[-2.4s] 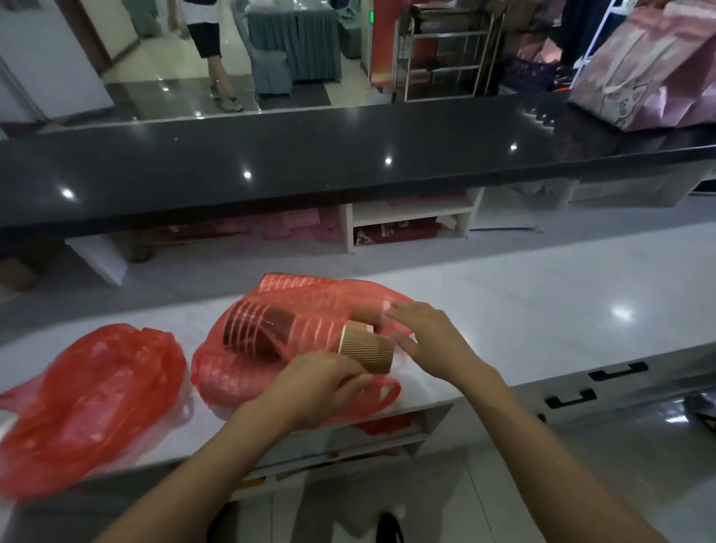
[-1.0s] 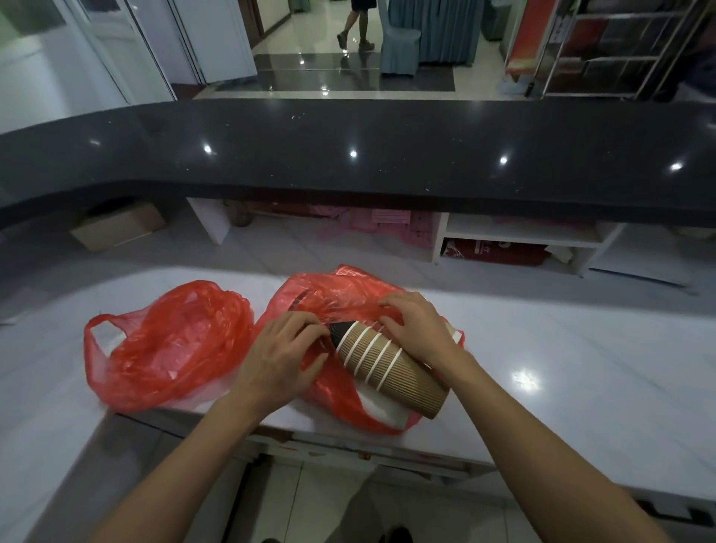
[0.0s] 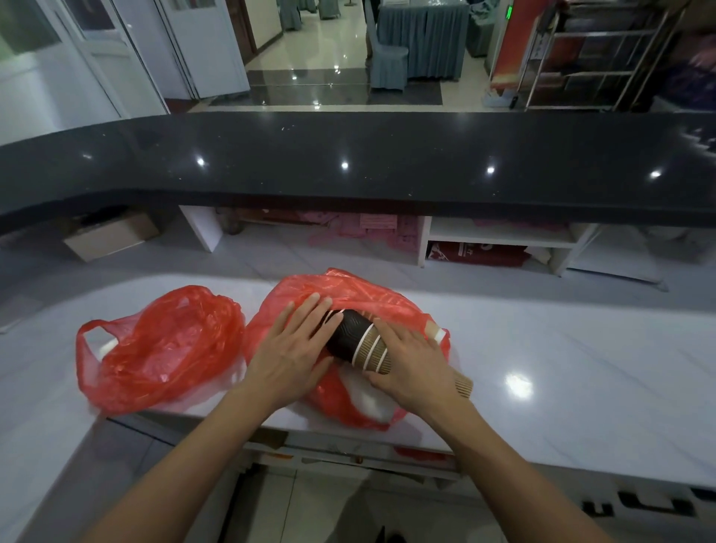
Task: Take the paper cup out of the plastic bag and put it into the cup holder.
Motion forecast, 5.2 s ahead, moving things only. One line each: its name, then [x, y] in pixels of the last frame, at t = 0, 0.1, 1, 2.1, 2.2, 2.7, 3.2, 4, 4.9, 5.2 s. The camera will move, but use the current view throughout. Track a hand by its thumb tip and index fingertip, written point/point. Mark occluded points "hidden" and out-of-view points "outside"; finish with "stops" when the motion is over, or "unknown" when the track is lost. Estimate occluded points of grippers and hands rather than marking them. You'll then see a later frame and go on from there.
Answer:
ribbed brown paper cup stack: [412, 366] [426, 368] [583, 418] [544, 347] [554, 349] [599, 334] [518, 325] outside hidden hidden
black paper cup stack: [343, 334] [358, 335] [506, 351] [482, 300] [482, 298] [495, 308] hidden hidden hidden hidden
left hand: [327, 356]/[335, 314] [341, 358]/[351, 316] [483, 368]/[514, 345] [462, 314]/[484, 297] [458, 311]/[479, 291] [480, 320]/[484, 294] [458, 332]/[455, 314] outside unknown
right hand: [364, 370]/[377, 316] [379, 371]/[391, 317] [516, 404]/[537, 357] [494, 348]/[511, 317] [503, 349]/[521, 317] [538, 333]/[557, 293] [458, 342]/[466, 286] outside unknown

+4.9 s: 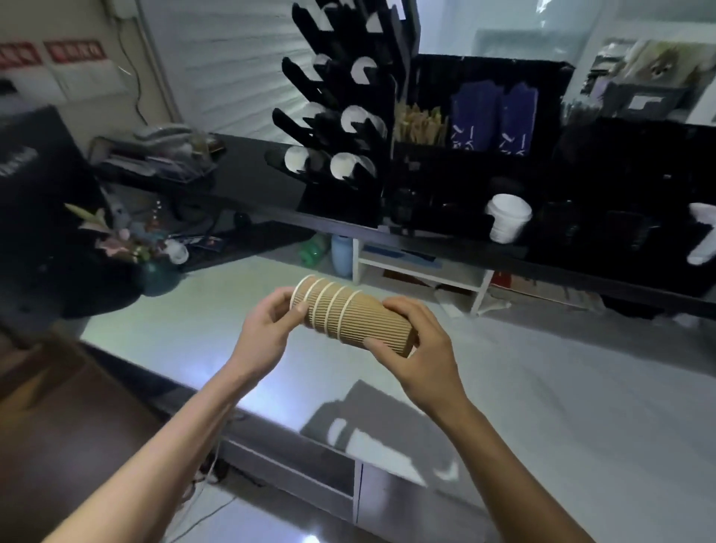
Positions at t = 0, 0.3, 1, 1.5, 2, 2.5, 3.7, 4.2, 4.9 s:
ribbed brown paper cup stack: [354, 317] [339, 228] outside outside outside outside [366, 3] outside hidden
left hand: [302, 308]/[311, 298] [292, 224]/[300, 211] [291, 75]/[302, 54] [339, 29]/outside [340, 27]/[353, 12] [341, 25]/[353, 12] [339, 28]/[348, 19] [340, 52]/[345, 19] [458, 262]/[469, 262]
right hand: [369, 342]/[384, 302] [348, 245]/[369, 208] [342, 28]/outside outside outside outside [371, 17]/outside [362, 9]/outside [488, 279]/[494, 263]

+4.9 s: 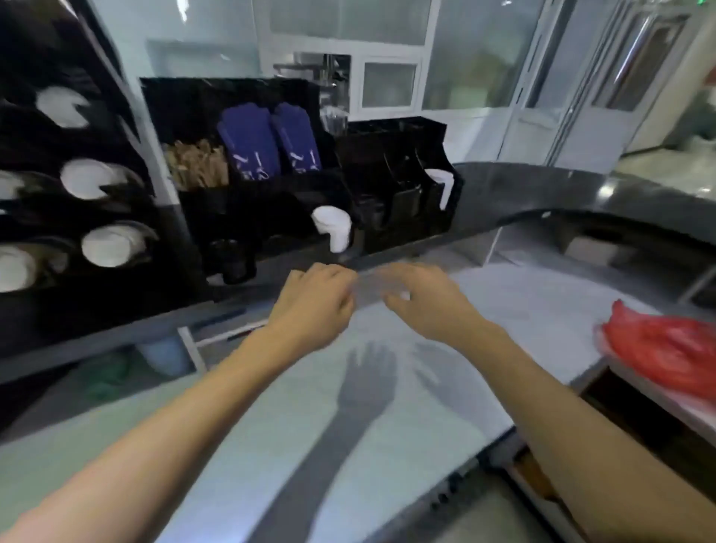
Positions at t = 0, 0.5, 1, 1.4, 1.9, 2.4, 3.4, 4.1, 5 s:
black paper cup stack: hidden outside outside outside outside outside outside [695, 455] [304, 285]
left hand: [349, 292]/[353, 286] [629, 459]/[622, 436] outside outside outside outside outside [678, 469]/[663, 426] [233, 339]/[217, 294]
right hand: [384, 292]/[375, 275] [676, 496]/[660, 479] outside outside outside outside outside outside [333, 314]/[331, 264]

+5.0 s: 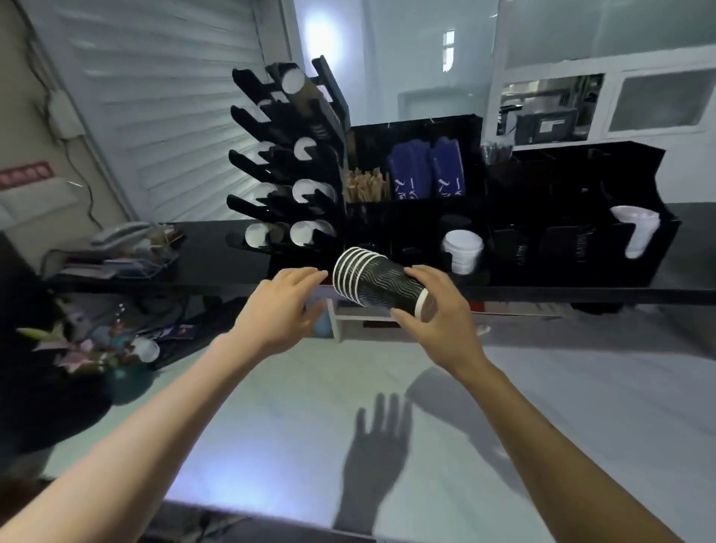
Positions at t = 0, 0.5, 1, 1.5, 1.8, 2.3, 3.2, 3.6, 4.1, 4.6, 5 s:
black paper cup stack: [383, 283] [362, 179] [303, 116] [286, 116] [288, 127] [298, 137] [301, 138] [301, 138] hidden hidden hidden
left hand: [320, 302]/[323, 270] [294, 223]/[295, 198] [268, 163]/[269, 138] [274, 169]/[279, 142] [274, 171]/[281, 145] [277, 170]/[281, 143] [276, 167]/[278, 147] [348, 220]/[357, 204] [588, 454]/[606, 419] outside unknown
right hand: [394, 312]/[405, 272] [372, 204]/[382, 163] [310, 130]/[311, 96] [287, 116]/[285, 80] [286, 126]/[284, 92] [302, 150]/[291, 117] [303, 148]/[293, 115] [375, 234]/[377, 204] [649, 527]/[666, 478] outside unknown

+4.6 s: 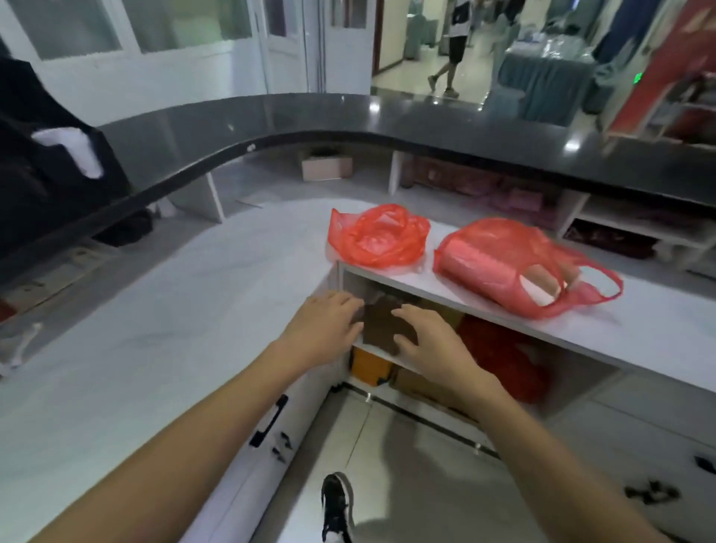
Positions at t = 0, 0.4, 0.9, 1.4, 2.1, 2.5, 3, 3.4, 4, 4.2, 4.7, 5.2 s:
short plain tan paper cup stack: [545, 279] [545, 279] [545, 279] [545, 279] [545, 279] [545, 279] [545, 279] [545, 279] [526, 272] [524, 275] [526, 272] [538, 274]
red plastic bag of cups: [509, 265] [509, 265] [509, 265] [508, 263] [490, 270] [481, 275] [483, 276] [481, 275] [489, 274] [488, 274] [489, 270] [491, 269]
left hand: [362, 319]/[363, 299] [443, 273]/[448, 258] [515, 254]/[525, 245] [594, 267]/[589, 272] [529, 261]/[528, 248] [514, 247]/[510, 231] [503, 255]/[509, 229] [502, 260]/[505, 236] [499, 262]/[503, 240] [497, 263]/[500, 241] [500, 259]/[498, 242] [498, 263]/[507, 242]
right hand: [397, 337]/[394, 309] [487, 290]/[483, 268] [560, 285]/[561, 269] [611, 287]/[611, 268] [556, 274]/[549, 259] [547, 247]/[540, 246] [539, 241]/[534, 239] [546, 261]/[542, 248] [514, 269]/[513, 252] [501, 270]/[508, 252] [498, 262]/[509, 245] [510, 264]/[521, 247]

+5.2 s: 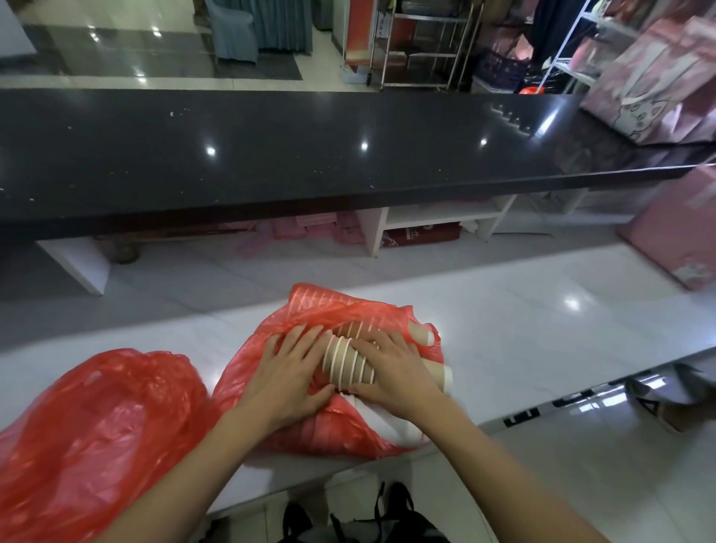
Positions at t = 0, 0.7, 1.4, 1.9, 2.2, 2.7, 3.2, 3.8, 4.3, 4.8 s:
short plain tan paper cup stack: [388, 368] [437, 346] [432, 341] [431, 344] [429, 346] [480, 348] [499, 347] [521, 310] [384, 505] hidden
plain tan paper cup stack: hidden [372, 335] [380, 337] [386, 339] [387, 338] [409, 343] [409, 345] [409, 345] [409, 345] hidden
left hand: [331, 387]/[327, 333] [385, 384]/[387, 326] [395, 372]/[391, 322] [396, 363]/[397, 314] [400, 361]/[401, 316] [402, 361]/[401, 315] [484, 357]/[474, 340] [513, 315]/[511, 293] outside unknown
right hand: [349, 383]/[350, 337] [415, 364]/[408, 323] [417, 365]/[405, 312] [418, 364]/[405, 315] [420, 365]/[408, 318] [465, 371]/[456, 321] [516, 373]/[507, 328] [530, 340]/[541, 289] outside/[424, 474] unknown

